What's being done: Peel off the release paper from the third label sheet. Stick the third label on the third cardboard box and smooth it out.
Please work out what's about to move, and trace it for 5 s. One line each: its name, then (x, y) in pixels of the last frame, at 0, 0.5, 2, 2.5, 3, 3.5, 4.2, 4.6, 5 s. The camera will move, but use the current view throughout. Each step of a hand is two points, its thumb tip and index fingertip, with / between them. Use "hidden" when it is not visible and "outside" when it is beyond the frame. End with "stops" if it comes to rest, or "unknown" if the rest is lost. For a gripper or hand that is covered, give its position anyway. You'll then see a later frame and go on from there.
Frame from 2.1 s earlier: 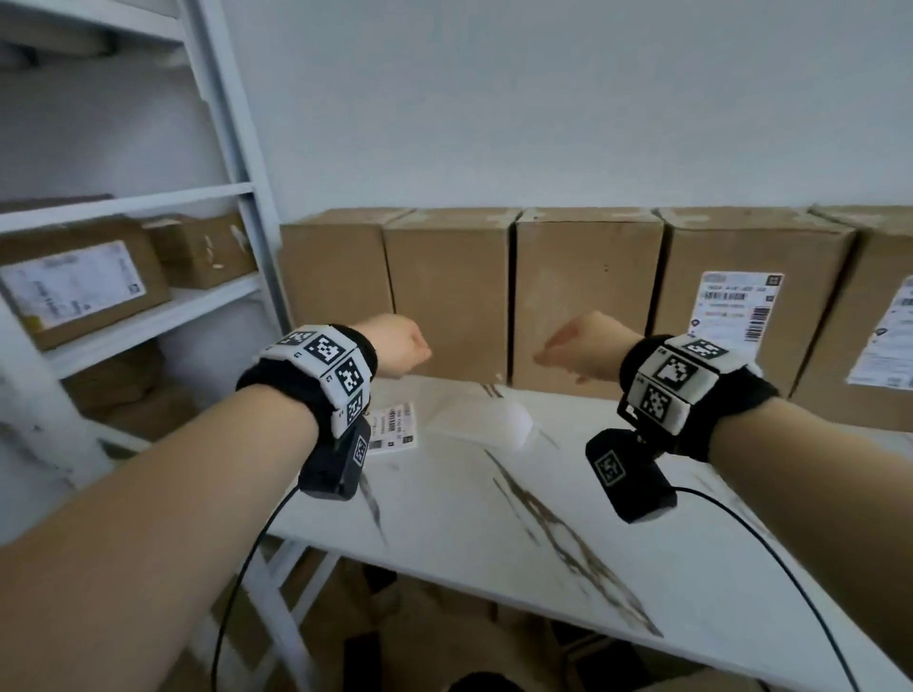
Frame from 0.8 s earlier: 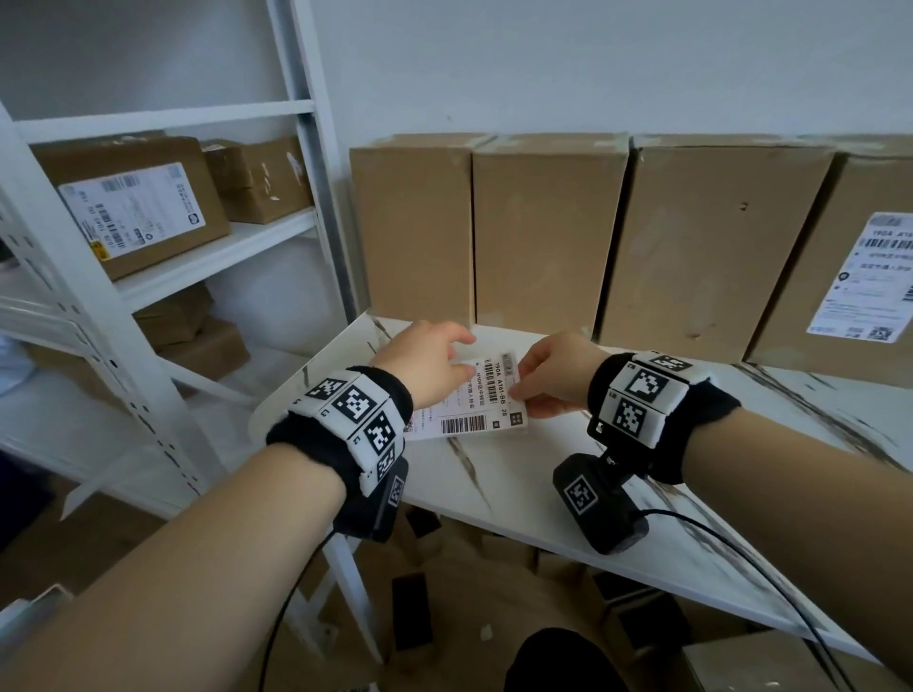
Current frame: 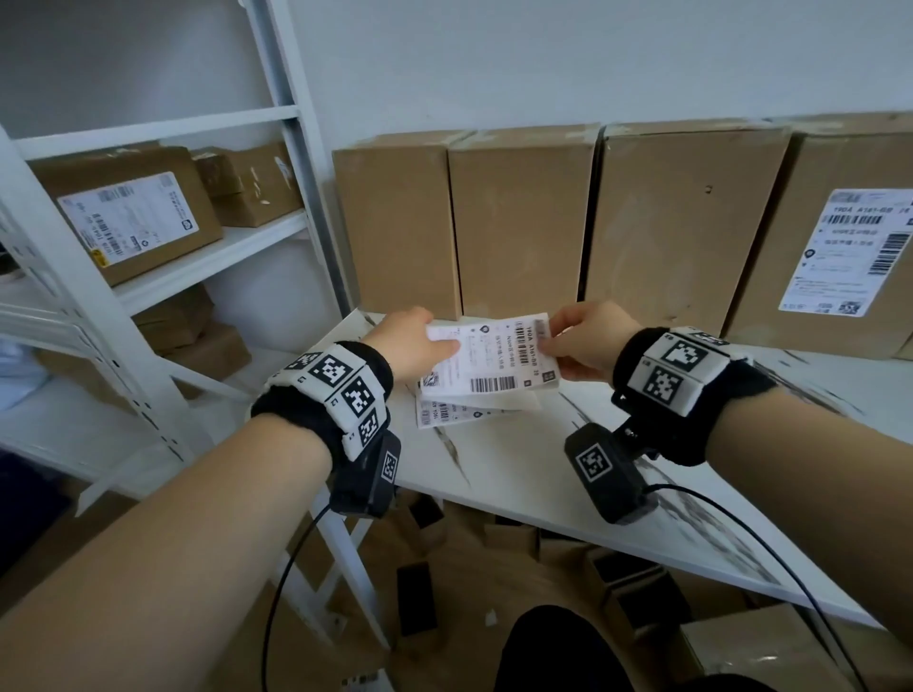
white printed shipping label (third): (489, 357) (518, 347) (546, 337) (578, 308) (553, 314) (604, 286) (754, 208) (751, 171) (731, 221)
white release paper of the third label: hidden hidden (489, 354) (470, 378) (477, 376) (491, 388) stops
left hand: (456, 340)/(439, 326) (471, 323)/(467, 301) (444, 346)/(463, 331) (413, 379)/(410, 377) (458, 359)/(434, 361) (572, 288)/(558, 285) (672, 218)/(656, 179) (648, 156)/(646, 115) (617, 155)/(645, 114)
right hand: (536, 341)/(538, 342) (559, 336)/(579, 319) (566, 326)/(566, 328) (629, 301)/(612, 289) (614, 315)/(596, 312) (665, 295)/(644, 289) (770, 206)/(780, 204) (783, 131)/(777, 146) (733, 182)/(733, 196)

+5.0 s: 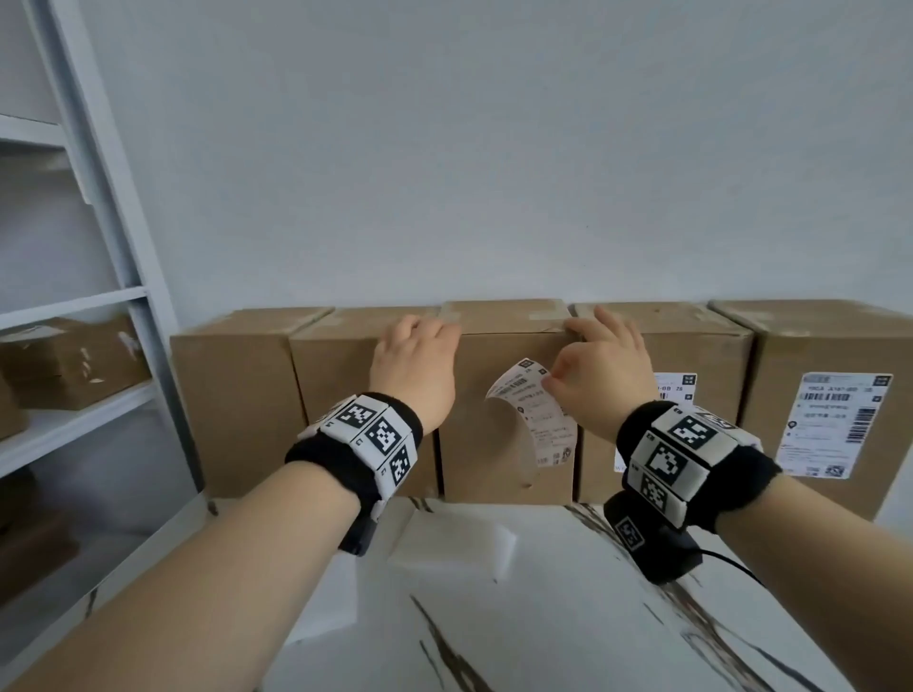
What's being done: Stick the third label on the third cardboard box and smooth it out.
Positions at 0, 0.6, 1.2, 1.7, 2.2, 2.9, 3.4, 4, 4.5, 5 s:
white printed shipping label (third): (539, 411) (535, 418) (596, 482) (589, 532) (580, 533) (578, 535) (576, 532) (575, 534) (573, 528) (582, 531)
brown cardboard box: (506, 402) (514, 416) (605, 633) (593, 600) (591, 585) (591, 581) (589, 574) stops
left hand: (438, 351)/(460, 314) (451, 365)/(455, 318) (474, 395)/(457, 316) (510, 390)/(486, 362) (523, 469)/(486, 349) (518, 427)/(487, 352) (517, 424)/(488, 353) (514, 424)/(487, 353) (519, 427)/(489, 356) (523, 432)/(487, 358)
right hand: (538, 373)/(544, 382) (551, 377)/(569, 400) (628, 416)/(687, 445) (620, 487)/(619, 503) (621, 485)/(640, 524) (615, 478)/(643, 536) (609, 477)/(633, 526) (592, 476)/(645, 528) (596, 472)/(629, 511) (607, 472)/(652, 530)

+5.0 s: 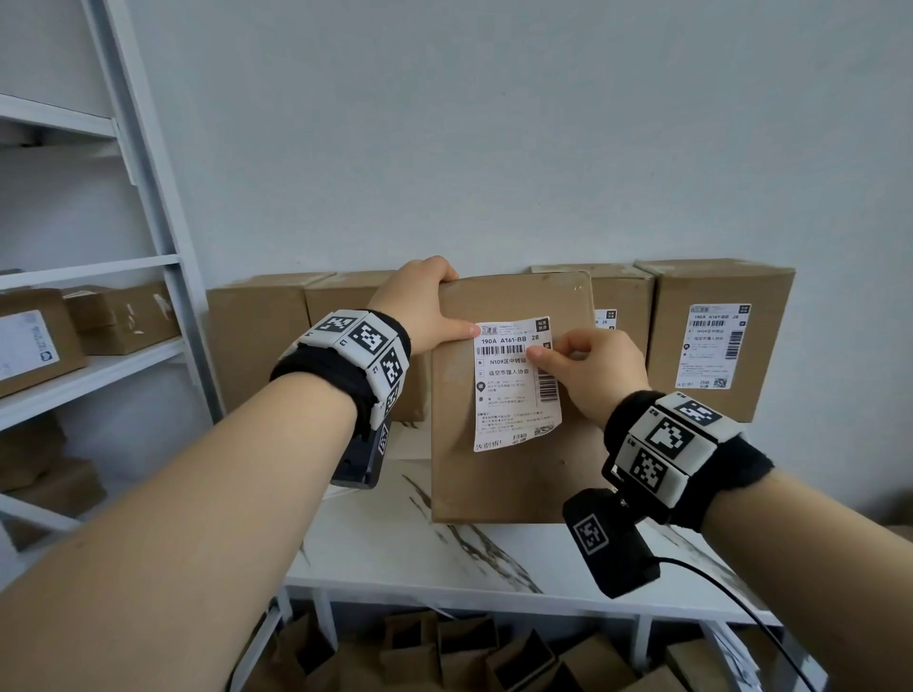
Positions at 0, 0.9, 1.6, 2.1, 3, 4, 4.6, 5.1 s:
left hand: (477, 323)/(455, 280) (481, 327)/(456, 281) (482, 327)/(453, 285) (477, 321)/(453, 285) (498, 363)/(454, 280) (486, 326)/(456, 285) stops
right hand: (529, 342)/(554, 370) (509, 348)/(559, 370) (538, 346)/(572, 346) (516, 323)/(545, 274) (535, 371)/(550, 266) (491, 386)/(547, 268) (472, 447)/(530, 292) (522, 458)/(532, 308)

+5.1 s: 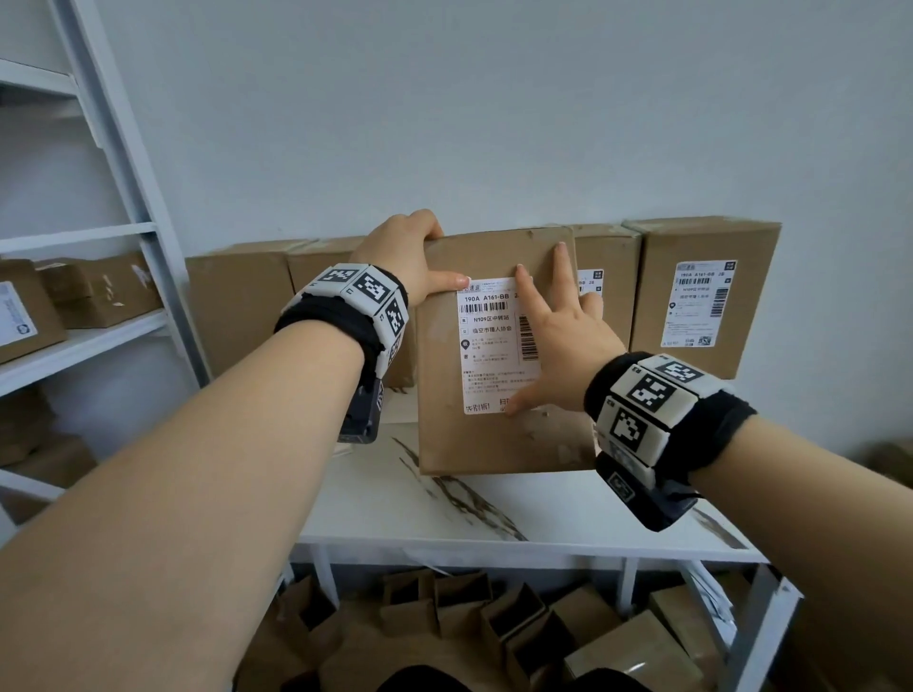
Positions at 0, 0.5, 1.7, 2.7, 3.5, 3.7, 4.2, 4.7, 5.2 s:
left hand: (467, 279)/(437, 244) (466, 279)/(438, 241) (467, 278)/(437, 243) (476, 277)/(436, 241) (474, 345)/(432, 252) (473, 345)/(432, 252) (474, 344)/(435, 250) (475, 342)/(435, 252) (472, 276)/(437, 242)
right hand: (507, 414)/(516, 265) (499, 366)/(528, 238) (519, 282)/(563, 196) (517, 271)/(555, 233) (459, 393)/(538, 252) (485, 412)/(533, 261) (535, 390)/(540, 255) (513, 272)/(567, 208) (510, 274)/(565, 240)

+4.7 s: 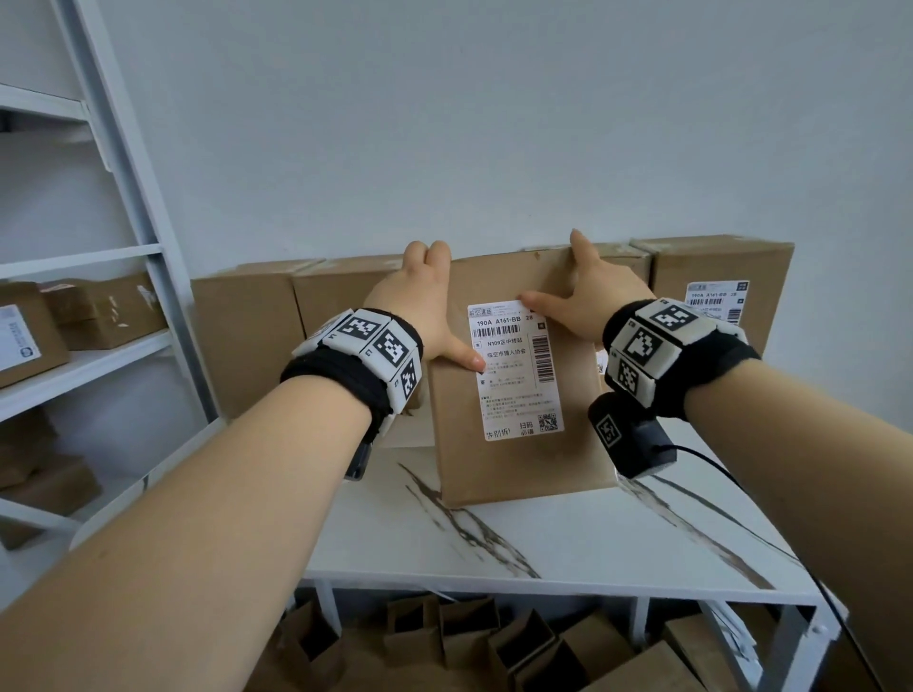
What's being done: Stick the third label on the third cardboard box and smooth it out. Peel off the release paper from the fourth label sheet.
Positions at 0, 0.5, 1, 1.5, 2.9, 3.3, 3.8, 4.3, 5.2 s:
white printed shipping label (third): (515, 368) (515, 378) (513, 383) (489, 391) (475, 339) stops
brown cardboard box: (522, 377) (518, 384) (516, 387) (490, 376) (476, 329) stops
curled white release paper: (409, 431) (409, 431) (409, 431) (409, 431) (409, 431) (409, 431) (409, 431) (417, 418) (364, 433)
left hand: (483, 368)/(442, 276) (480, 300)/(444, 266) (484, 379)/(439, 280) (469, 336)/(431, 281) (465, 312)/(458, 246) (466, 312)/(459, 254) (421, 285)/(426, 270) (395, 410)/(401, 409) (325, 422)/(335, 417)
right hand: (522, 295)/(576, 231) (519, 298)/(574, 262) (529, 375)/(576, 265) (528, 336)/(536, 270) (511, 308)/(537, 233) (529, 297)/(535, 251) (509, 292)/(509, 263) (435, 405)/(429, 400) (386, 426)/(379, 412)

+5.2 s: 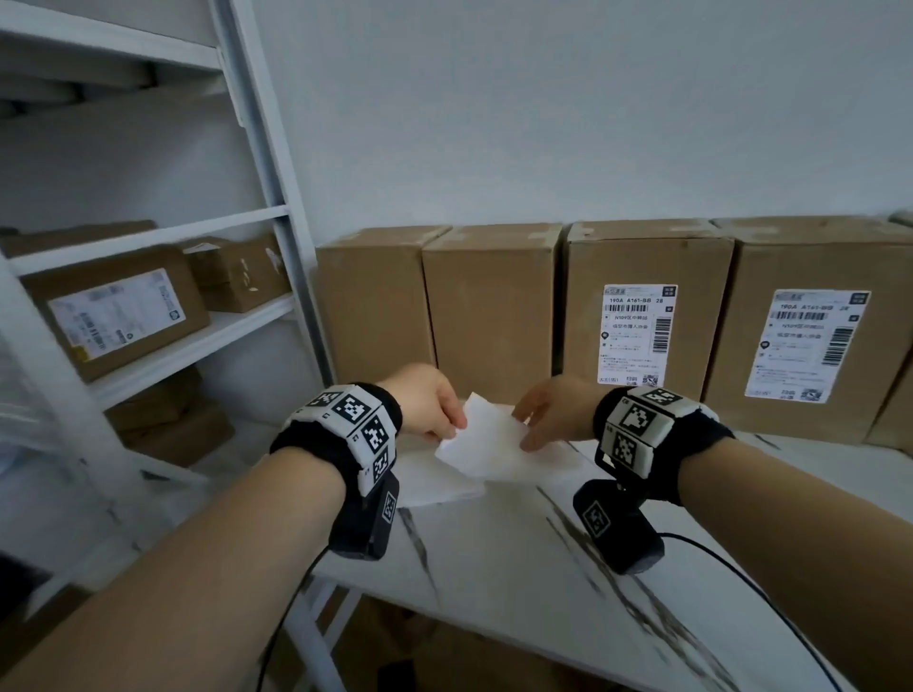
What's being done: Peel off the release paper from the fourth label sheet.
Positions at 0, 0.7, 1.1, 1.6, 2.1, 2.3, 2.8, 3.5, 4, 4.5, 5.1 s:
white release paper of the third label: (434, 481) (418, 473) (412, 448) (446, 428) hidden hidden hidden hidden hidden hidden hidden
curled white release paper: (495, 444) (557, 459) (595, 469) hidden hidden hidden hidden hidden hidden hidden hidden
white printed label sheet (fourth): hidden hidden (389, 494) (470, 404) (547, 425) (572, 447) (557, 473) (532, 482) (521, 478) (520, 473) (510, 472)
left hand: (455, 430)/(466, 424) (392, 497)/(387, 472) (378, 463)/(380, 438) (434, 435)/(420, 399) (549, 479)/(529, 419) (578, 502)/(548, 416) (574, 474)/(557, 430) (545, 450)/(550, 433) (534, 445)/(525, 425) (529, 426)/(528, 423) (535, 415)/(524, 422)
right hand: (524, 443)/(513, 420) (423, 495)/(445, 468) (402, 495)/(427, 446) (480, 432)/(474, 424) (569, 432)/(567, 417) (591, 447)/(588, 447) (604, 449)/(598, 449) (564, 464)/(564, 456) (558, 453)/(564, 446) (537, 440)/(548, 438) (538, 433)/(531, 430)

